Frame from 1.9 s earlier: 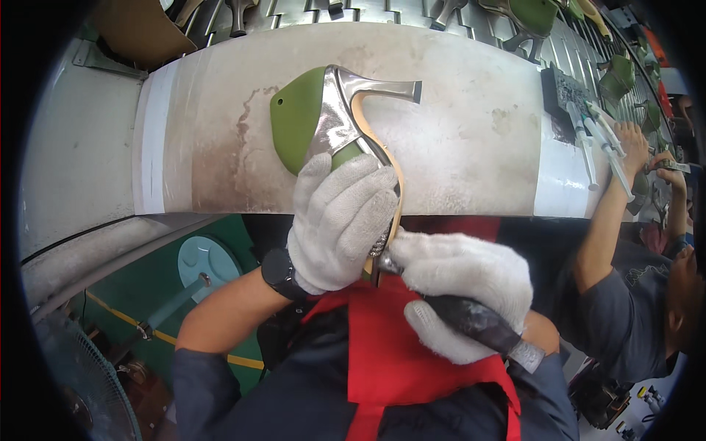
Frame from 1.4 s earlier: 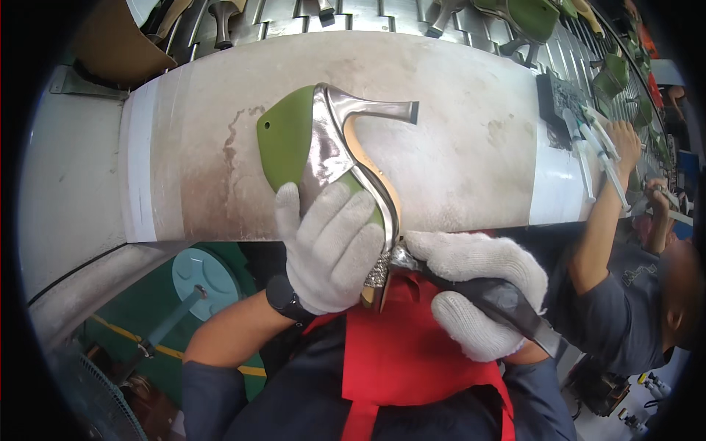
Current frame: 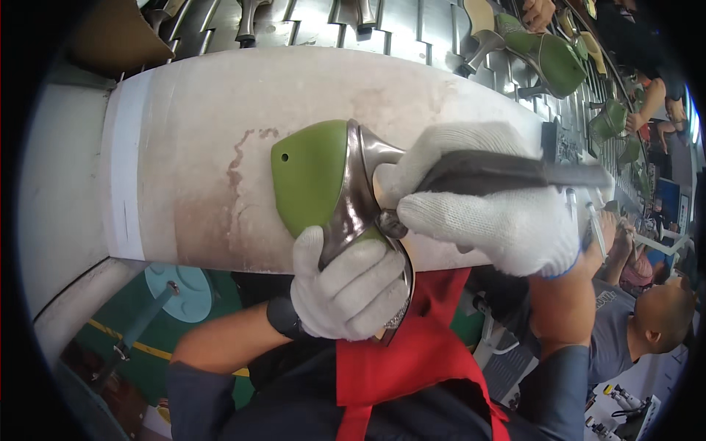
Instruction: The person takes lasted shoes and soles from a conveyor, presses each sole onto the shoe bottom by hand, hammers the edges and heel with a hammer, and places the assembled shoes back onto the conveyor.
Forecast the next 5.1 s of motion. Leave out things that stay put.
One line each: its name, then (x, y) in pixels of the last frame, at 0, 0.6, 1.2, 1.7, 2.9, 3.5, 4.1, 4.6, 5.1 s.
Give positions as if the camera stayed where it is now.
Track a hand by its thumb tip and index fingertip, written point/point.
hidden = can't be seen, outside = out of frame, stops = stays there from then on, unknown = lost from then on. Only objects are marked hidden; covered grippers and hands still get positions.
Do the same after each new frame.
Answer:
silver high-heeled shoe on green last: (347, 209) (347, 208) (347, 209) (342, 211) (339, 263) outside stops
black cobbler's hammer: (485, 176) (466, 205) (464, 175) (490, 361) (474, 167) stops
tan sole with silver heel: (481, 31) (481, 31) (481, 31) (481, 31) (481, 31) (496, 52) outside outside outside
left hand: (394, 277)/(398, 288) (390, 280)/(398, 282) (386, 264)/(397, 265) (400, 276)/(394, 261) (174, 270)/(226, 199) (320, 224)/(309, 193) (304, 226)/(292, 194) (297, 245)/(284, 209) (299, 229)/(281, 193)
right hand: (421, 217)/(407, 196) (489, 165)/(447, 174) (462, 130)/(431, 159) (550, 358)/(530, 329) (446, 257)/(368, 218) outside/(494, 1) outside outside outside

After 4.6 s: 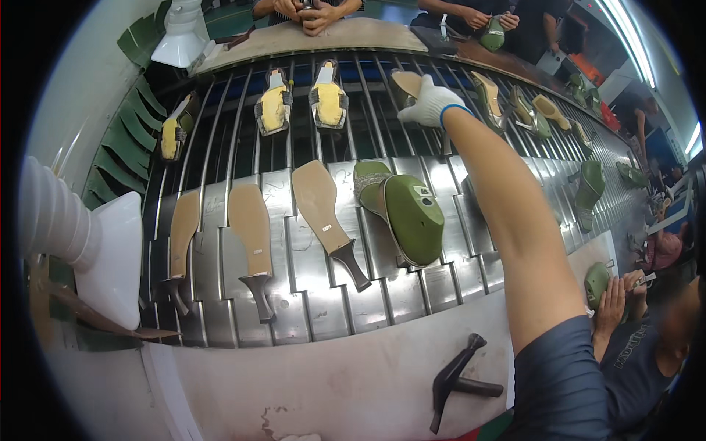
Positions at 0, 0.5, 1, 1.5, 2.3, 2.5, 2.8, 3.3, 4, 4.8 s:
silver shoe upper on green last: (406, 99) (444, 99) outside (256, 420) outside outside outside outside outside outside
tan sole with silver heel: (419, 92) (447, 76) outside (361, 331) (358, 361) (368, 359) (370, 356) (402, 367) outside outside
left hand: outside outside/(319, 436) outside outside/(221, 400) outside/(241, 407) outside/(245, 413) outside/(242, 413) outside/(236, 401) outside outside
right hand: (407, 119)/(430, 82) (445, 119)/(470, 72) outside (343, 391)/(353, 364) (343, 419)/(345, 430) (350, 424)/(356, 431) (352, 421)/(356, 426) outside outside outside

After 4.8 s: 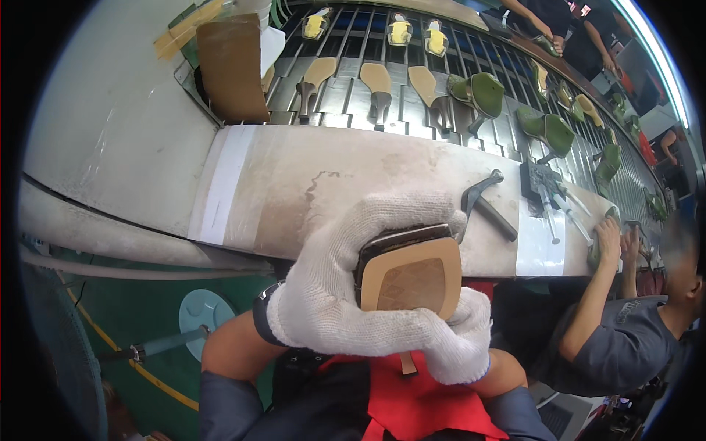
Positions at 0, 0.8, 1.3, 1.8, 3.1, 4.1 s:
silver shoe upper on green last: (397, 240) (399, 254) (406, 261) (406, 252) (440, 194) (387, 282)
tan sole with silver heel: (410, 289) (413, 297) (426, 305) (445, 277) (474, 235) (386, 334)
left hand: (427, 354)/(433, 198) (430, 361)/(438, 216) (429, 311)/(441, 224) (456, 294)/(462, 193) (454, 212)/(464, 136) (366, 310)/(362, 274)
right hand: (402, 309)/(384, 311) (405, 314)/(389, 319) (407, 325)/(389, 316) (442, 300)/(417, 282) (476, 228)/(450, 218) (372, 354)/(385, 334)

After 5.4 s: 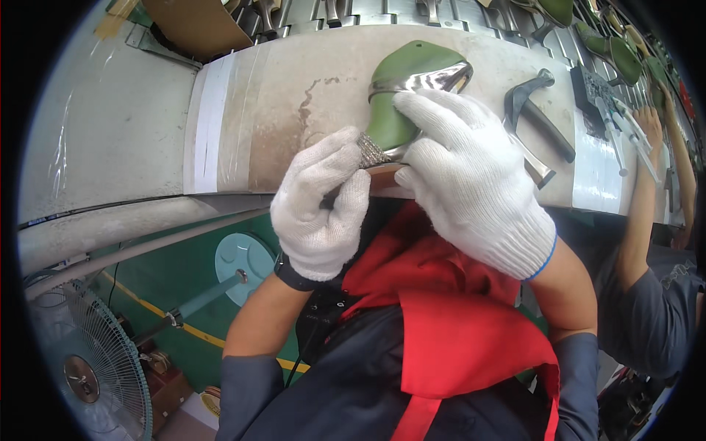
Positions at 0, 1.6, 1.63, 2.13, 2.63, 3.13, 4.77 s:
silver shoe upper on green last: (399, 105) (391, 158) (388, 164) (380, 149) (383, 148) (385, 152) (425, 153)
tan sole with silver heel: (388, 174) (425, 171) (422, 173) (403, 171) (402, 164) (412, 156) (461, 146)
left hand: (358, 172)/(356, 148) (427, 111)/(435, 85) (427, 117)/(436, 90) (341, 45)/(422, 90) (347, 33)/(425, 84) (399, 34)/(410, 47) (459, 49)/(451, 50)
right hand: (420, 177)/(425, 159) (442, 179)/(444, 104) (435, 182)/(430, 120) (415, 207)/(400, 136) (435, 166)/(398, 109) (449, 65)/(431, 73) (448, 122)/(465, 109)

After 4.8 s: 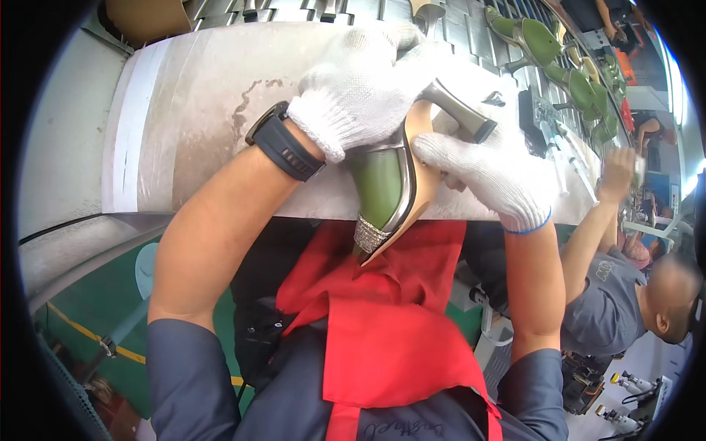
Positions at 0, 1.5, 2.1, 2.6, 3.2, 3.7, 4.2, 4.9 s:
black cobbler's hammer: (487, 131) (487, 131) (487, 131) (487, 131) (487, 131) (487, 131) (487, 131) (466, 129)
silver shoe upper on green last: (383, 171) (306, 188) (302, 182) (346, 145) (338, 148) (345, 146) (346, 134) (358, 126)
tan sole with silver heel: (421, 165) (312, 226) (317, 251) (343, 189) (343, 198) (343, 204) (352, 190) (375, 175)
left hand: (440, 70)/(423, 65) (319, 248)/(280, 180) (335, 239)/(312, 198) (330, 204)/(318, 142) (328, 210)/(325, 154) (334, 212)/(334, 162) (362, 216)/(337, 142) (351, 185)/(325, 134)
right hand: (414, 143)/(423, 126) (338, 216)/(329, 178) (334, 230)/(341, 203) (357, 182)/(356, 104) (357, 204)/(351, 121) (366, 202)/(356, 124) (374, 175)/(358, 110) (476, 142)/(482, 114)

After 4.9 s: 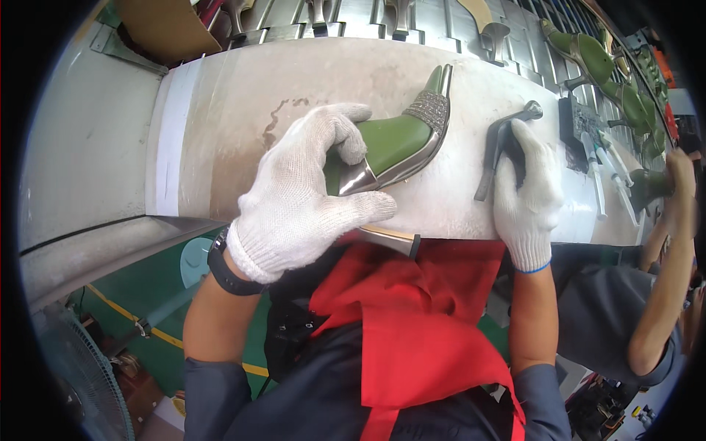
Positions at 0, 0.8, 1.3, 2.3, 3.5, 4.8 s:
black cobbler's hammer: (503, 141) (539, 165) (538, 112) (537, 134) (438, 265) (397, 280)
silver shoe upper on green last: (381, 143) (402, 142) (402, 147) (410, 147) (412, 139) (387, 130)
tan sole with silver heel: (397, 193) (429, 151) (427, 154) (423, 164) (416, 165) (396, 170)
left hand: (374, 202)/(346, 152) (391, 184)/(426, 79) (387, 187)/(421, 88) (393, 183)/(428, 81) (402, 189)/(430, 80) (370, 149)/(383, 99)
right hand: (512, 156)/(517, 125) (511, 153)/(480, 134) (493, 117)/(466, 90) (484, 143)/(468, 110) (390, 238)/(407, 205) (375, 243)/(369, 220)

